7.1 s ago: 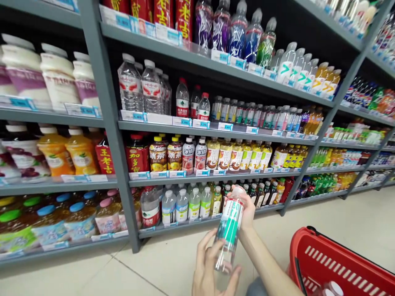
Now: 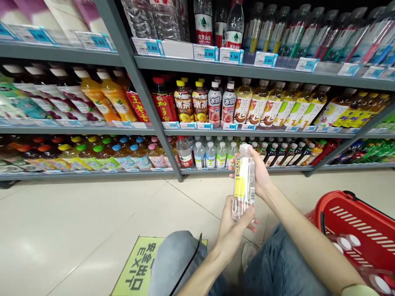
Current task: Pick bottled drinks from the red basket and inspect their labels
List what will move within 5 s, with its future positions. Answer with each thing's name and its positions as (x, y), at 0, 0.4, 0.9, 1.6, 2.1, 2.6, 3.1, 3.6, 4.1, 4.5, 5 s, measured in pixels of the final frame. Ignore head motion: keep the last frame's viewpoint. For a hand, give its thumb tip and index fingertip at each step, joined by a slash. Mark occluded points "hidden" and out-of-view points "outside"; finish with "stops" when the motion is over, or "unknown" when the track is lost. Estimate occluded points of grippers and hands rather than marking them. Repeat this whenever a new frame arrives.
clear soda bottle with yellow label: (244, 183) (242, 184) (238, 190) (238, 191) (238, 190) (237, 188) (237, 187) (235, 195) stops
left hand: (253, 206)/(245, 203) (256, 214)/(247, 199) (256, 215)/(245, 206) (255, 216)/(245, 206) (254, 214)/(243, 206) (253, 213)/(242, 204) (254, 213)/(242, 203) (251, 219)/(241, 201) stops
right hand: (247, 148)/(236, 157) (241, 154)/(233, 159) (227, 163)/(226, 166) (228, 165)/(227, 168) (230, 163)/(229, 158) (233, 163)/(230, 154) (235, 162)/(231, 154) (239, 186)/(226, 167) (242, 167)/(225, 163) (228, 181)/(225, 162) (226, 179)/(224, 163)

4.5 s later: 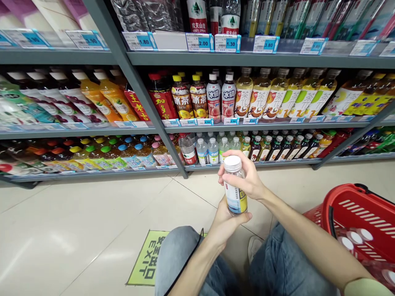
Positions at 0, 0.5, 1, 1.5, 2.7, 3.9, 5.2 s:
clear soda bottle with yellow label: (235, 188) (236, 188) (247, 189) (246, 183) stops
left hand: (253, 214)/(243, 201) (254, 215)/(244, 201) (269, 231)/(257, 211) (261, 211)/(248, 202) (257, 211)/(247, 201) (257, 212)/(247, 202) (262, 214)/(250, 201)
right hand: (226, 178)/(223, 157) (224, 175)/(223, 159) (245, 162)/(232, 156) (236, 157)/(239, 151) (242, 161)/(239, 152) (246, 161)/(240, 152) (239, 162)/(238, 154)

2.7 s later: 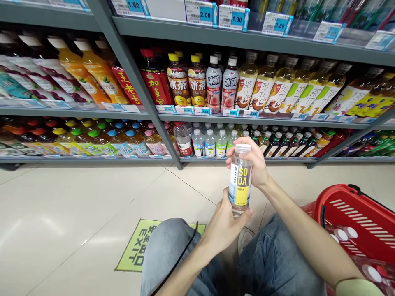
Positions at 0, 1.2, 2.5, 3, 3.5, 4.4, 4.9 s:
clear soda bottle with yellow label: (240, 180) (240, 180) (239, 179) (240, 180) (240, 180) (245, 192) (239, 190)
left hand: (251, 208)/(242, 197) (251, 209)/(242, 197) (256, 211)/(244, 197) (252, 210)/(243, 197) (252, 210)/(243, 197) (261, 225)/(257, 207) (257, 213)/(249, 200)
right hand: (239, 155)/(237, 144) (243, 155)/(238, 145) (237, 155)/(235, 147) (240, 158)/(237, 146) (239, 158)/(236, 146) (252, 156)/(244, 147) (237, 157)/(233, 151)

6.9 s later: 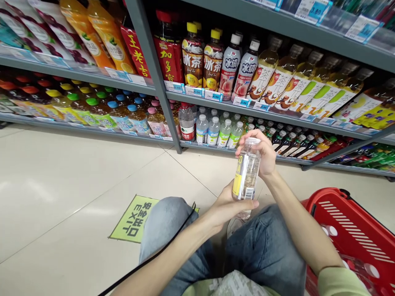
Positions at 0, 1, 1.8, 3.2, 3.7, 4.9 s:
left hand: (262, 204)/(250, 189) (264, 203)/(250, 188) (259, 195)/(251, 187) (249, 206)/(246, 183) (260, 210)/(251, 180) (250, 208)/(244, 180)
right hand: (252, 148)/(248, 140) (252, 146)/(249, 139) (249, 144)/(246, 138) (238, 150)/(240, 141) (243, 147)/(247, 138) (256, 152)/(253, 146)

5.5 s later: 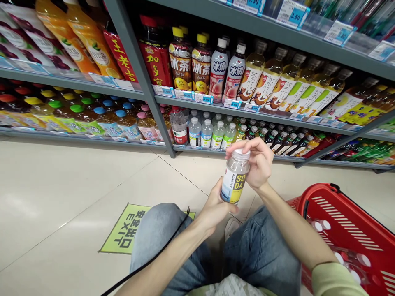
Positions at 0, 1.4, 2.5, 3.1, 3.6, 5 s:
clear soda bottle with yellow label: (235, 178) (233, 180) (233, 180) (248, 180) (236, 176) (242, 165)
left hand: (239, 210)/(236, 182) (240, 211)/(235, 185) (238, 210)/(235, 185) (259, 215)/(251, 190) (244, 203)/(238, 192) (221, 188)/(226, 168)
right hand: (248, 158)/(246, 155) (236, 163)/(232, 157) (234, 163)/(231, 161) (266, 150)/(265, 142) (236, 153)/(233, 144) (268, 135)/(269, 131)

